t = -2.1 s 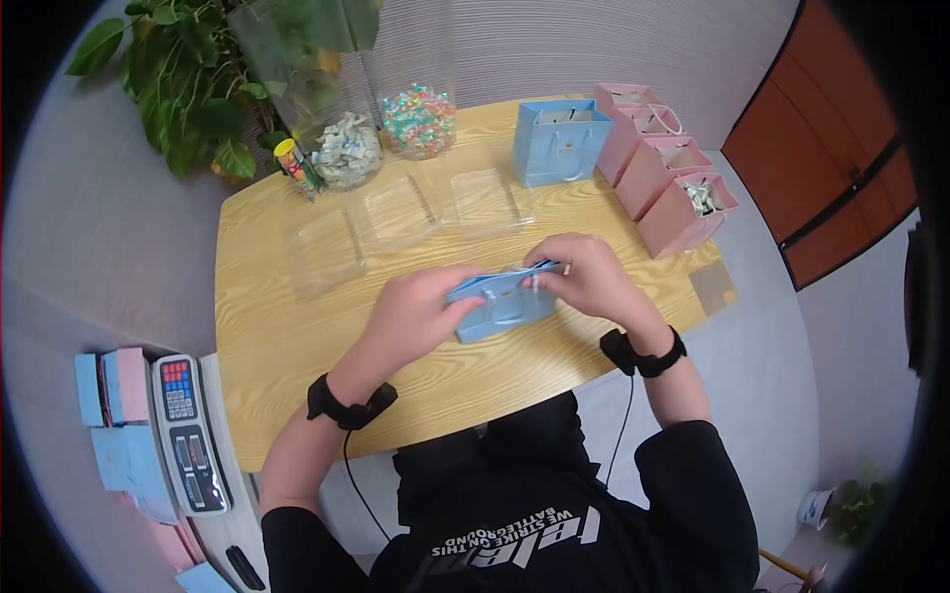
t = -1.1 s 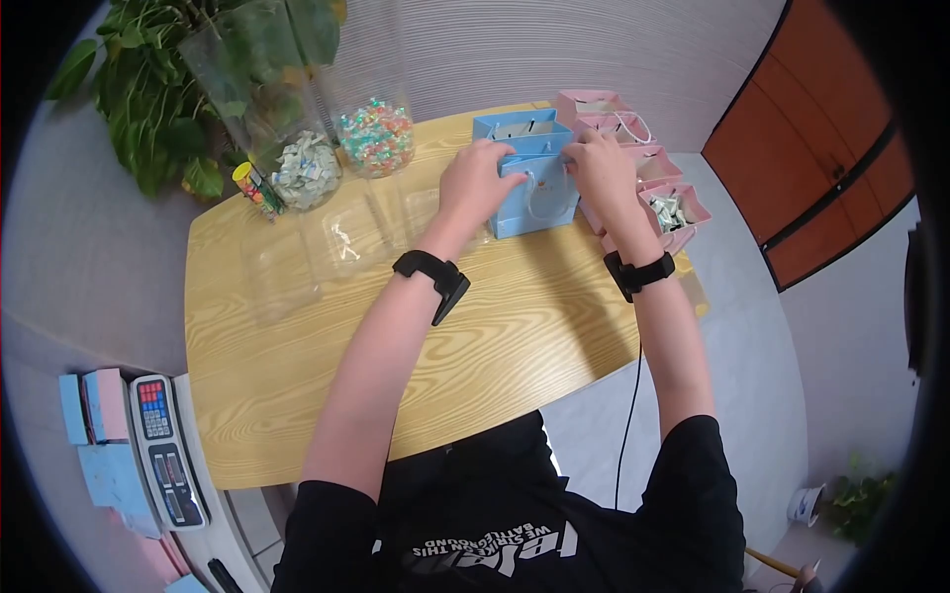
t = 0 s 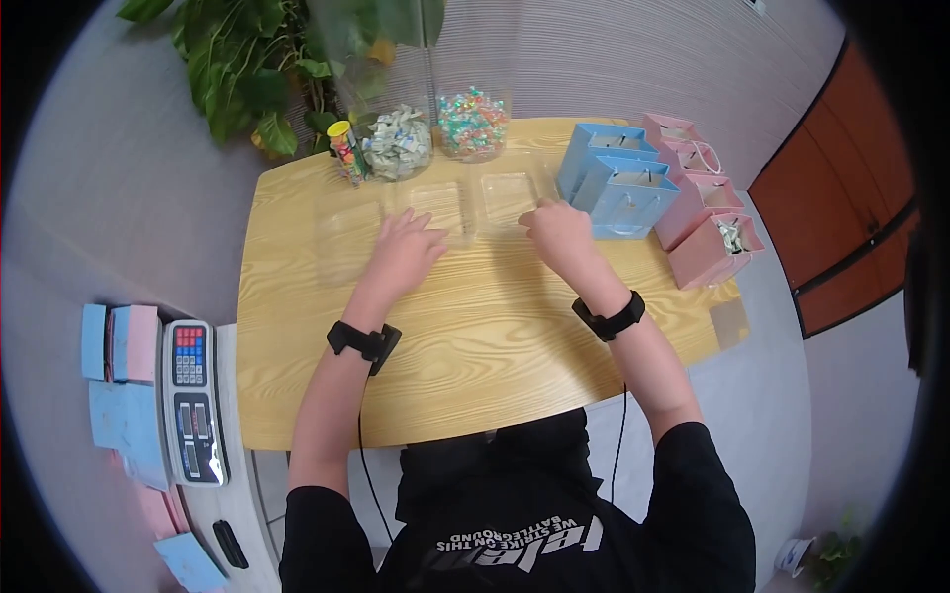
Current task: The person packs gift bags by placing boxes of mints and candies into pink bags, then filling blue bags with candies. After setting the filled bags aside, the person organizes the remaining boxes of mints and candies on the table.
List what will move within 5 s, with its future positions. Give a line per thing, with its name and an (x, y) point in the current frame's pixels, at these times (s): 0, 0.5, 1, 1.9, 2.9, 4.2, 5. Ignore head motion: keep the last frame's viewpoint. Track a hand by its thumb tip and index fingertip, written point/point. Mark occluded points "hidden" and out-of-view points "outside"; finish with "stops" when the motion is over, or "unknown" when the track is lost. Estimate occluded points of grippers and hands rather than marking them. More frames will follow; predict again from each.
left hand: (440, 249)/(440, 234) (457, 245)/(446, 228) (453, 326)/(440, 320) (458, 319)/(448, 318) (460, 298)/(448, 317) (459, 306)/(446, 317) (341, 369)/(327, 317)
right hand: (534, 235)/(528, 225) (495, 241)/(498, 228) (461, 320)/(465, 304) (464, 322)/(466, 303) (457, 318)/(459, 305) (458, 313)/(464, 302) (553, 324)/(538, 275)

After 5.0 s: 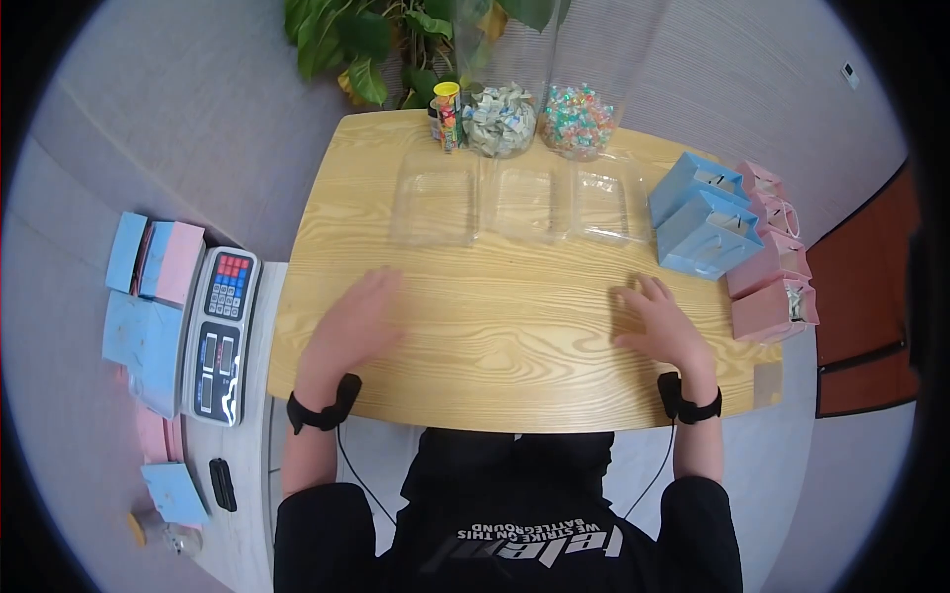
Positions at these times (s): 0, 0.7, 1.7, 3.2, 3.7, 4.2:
pink paper gift bag: (773, 310) (773, 310) (773, 310) (707, 324) (636, 283) (666, 262)
left hand: (399, 337)/(397, 280) (369, 340)/(362, 294) (394, 287)/(358, 302) (691, 349)/(696, 322) (594, 300)/(593, 277) (591, 290)/(593, 268)
right hand: (621, 343)/(619, 291) (639, 354)/(640, 291) (682, 311)/(696, 303) (751, 317)/(745, 314) (693, 275)/(688, 264) (735, 265)/(717, 251)

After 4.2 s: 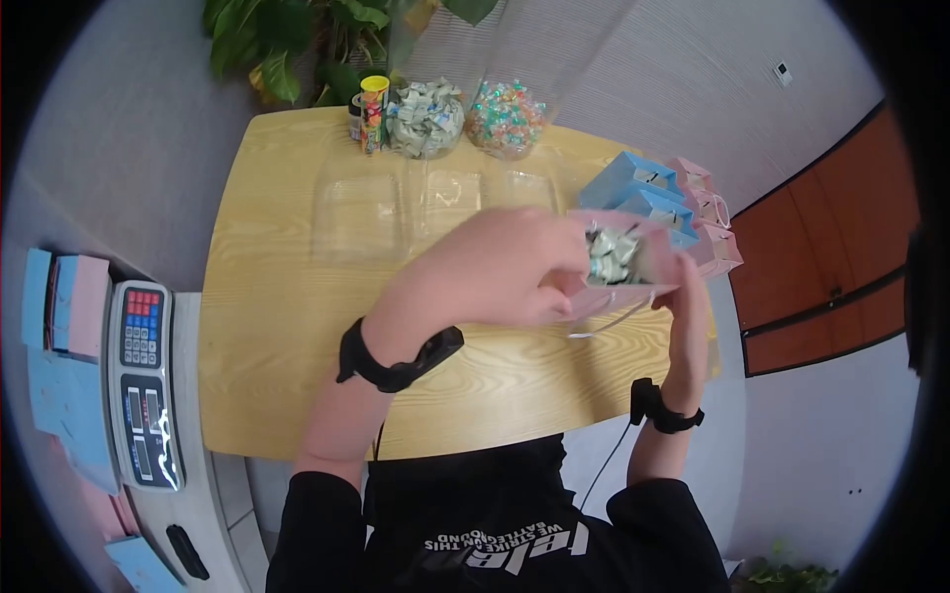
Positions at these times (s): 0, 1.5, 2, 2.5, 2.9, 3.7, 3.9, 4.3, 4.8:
pink paper gift bag: (617, 265) (573, 123) (565, 126) (545, 142) (532, 155) (538, 165) stops
left hand: (560, 306)/(561, 284) (402, 261)/(414, 186) (422, 261)/(442, 191) (428, 256)/(430, 188) (426, 253)/(422, 195) unknown
right hand: (686, 265)/(664, 250) (641, 136)/(608, 114) (626, 132)/(596, 115) (601, 131)/(577, 124) (576, 134)/(557, 132) (573, 136)/(566, 126) (576, 135)/(569, 126) (579, 132)/(573, 123) (568, 135)/(577, 113)

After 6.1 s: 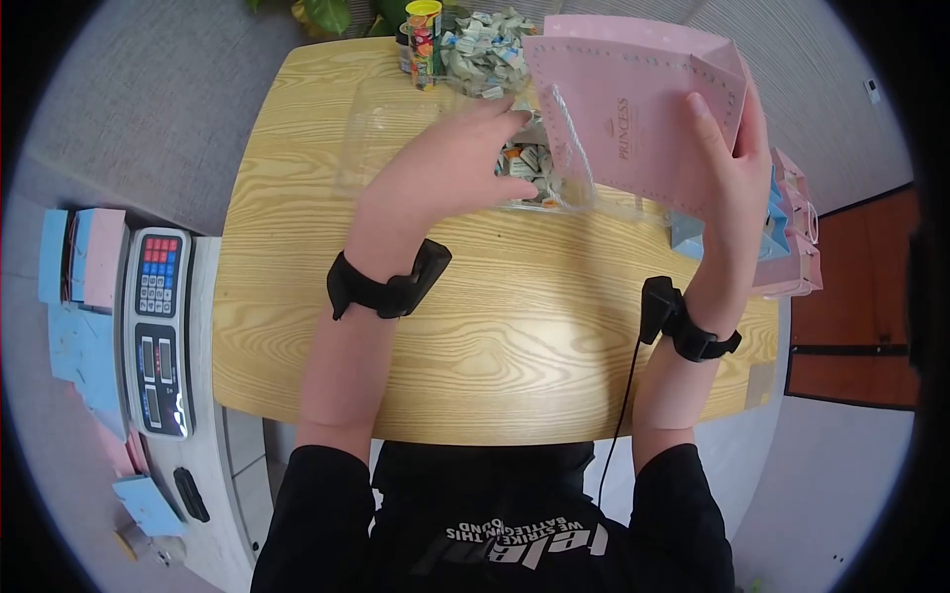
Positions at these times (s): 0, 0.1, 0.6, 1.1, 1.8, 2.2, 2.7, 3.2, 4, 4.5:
pink paper gift bag: (635, 116) (630, 115) (609, 115) (588, 79) (692, 97) (702, 99) (718, 115) (723, 115) (655, 95) (677, 72)
left hand: (517, 187)/(517, 111) (515, 180)/(519, 108) (520, 166)/(504, 112) (509, 187)/(494, 98) (553, 184)/(547, 118) (560, 175)/(554, 107) (575, 169)/(557, 110) (574, 173)/(563, 126) (618, 166)/(594, 79) (665, 79)/(600, 8)
right hand: (691, 97)/(721, 61) (685, 100)/(718, 61) (637, 94)/(689, 48) (607, 25)/outside (743, 77)/(768, 61) (758, 95)/(780, 76) (768, 105)/(780, 79) (770, 110)/(784, 80) (730, 87)/(729, 61) (721, 94)/(700, 54)

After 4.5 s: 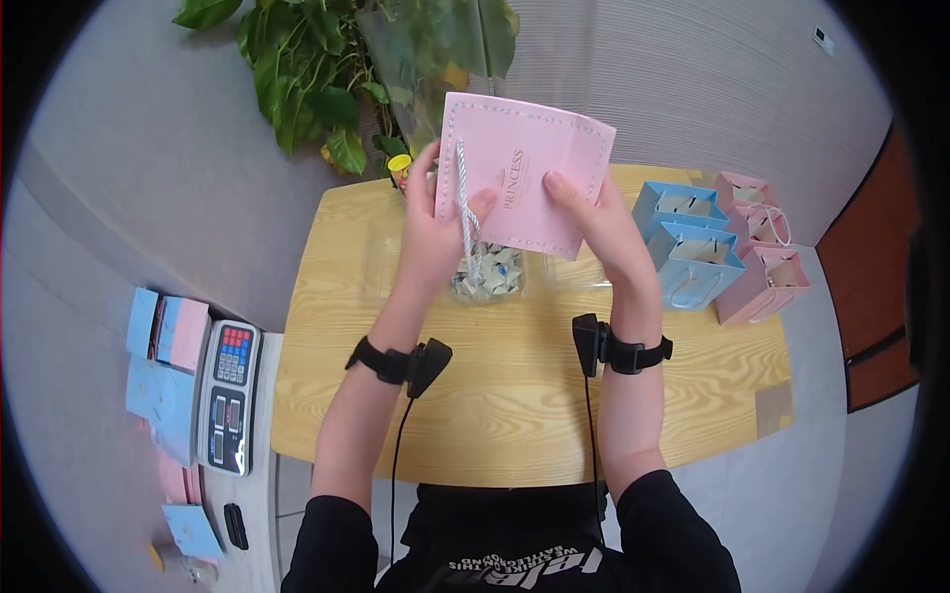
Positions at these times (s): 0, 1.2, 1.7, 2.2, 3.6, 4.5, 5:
blue paper gift bag: (695, 265) (695, 265) (695, 265) (695, 265) (695, 265) (693, 281) (684, 361)
pink paper gift bag: (522, 175) (477, 213) (433, 212) (377, 219) (345, 216) stops
left hand: (497, 191)/(462, 154) (448, 223)/(446, 191) (348, 220)/(312, 172) (344, 264)/(330, 237) (322, 222)/(311, 229) (528, 291)/(529, 252) (627, 395)/(649, 371)
right hand: (550, 176)/(559, 141) (513, 209)/(520, 188) (484, 227)/(480, 207) (434, 253)/(426, 221) (493, 220)/(493, 213) (687, 301)/(689, 277) (682, 391)/(666, 385)

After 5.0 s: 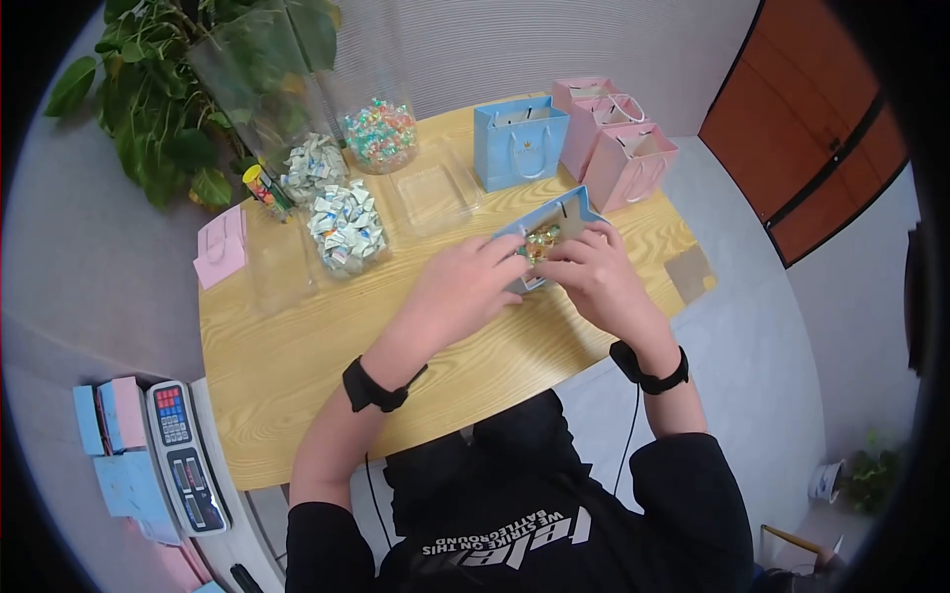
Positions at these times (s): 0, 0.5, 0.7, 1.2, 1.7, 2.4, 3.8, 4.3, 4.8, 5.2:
blue paper gift bag: (546, 240) (520, 267) (505, 255) (354, 157) (329, 143) (314, 199) (234, 199) (235, 200) (260, 209) (254, 205)
left hand: (513, 298)/(523, 267) (482, 320)/(470, 297) (443, 305)/(427, 289) (278, 238)/(256, 219) (239, 272)/(234, 276) (260, 272)/(258, 284) (262, 278)/(251, 272) stops
right hand: (569, 276)/(548, 274) (546, 286)/(549, 269) (539, 271)/(550, 234) (411, 174)/(350, 173) (342, 136)/(330, 140) (292, 201)/(314, 164) (210, 208)/(199, 146) (217, 212)/(207, 151) (251, 217)/(243, 158) (251, 215)/(239, 158)

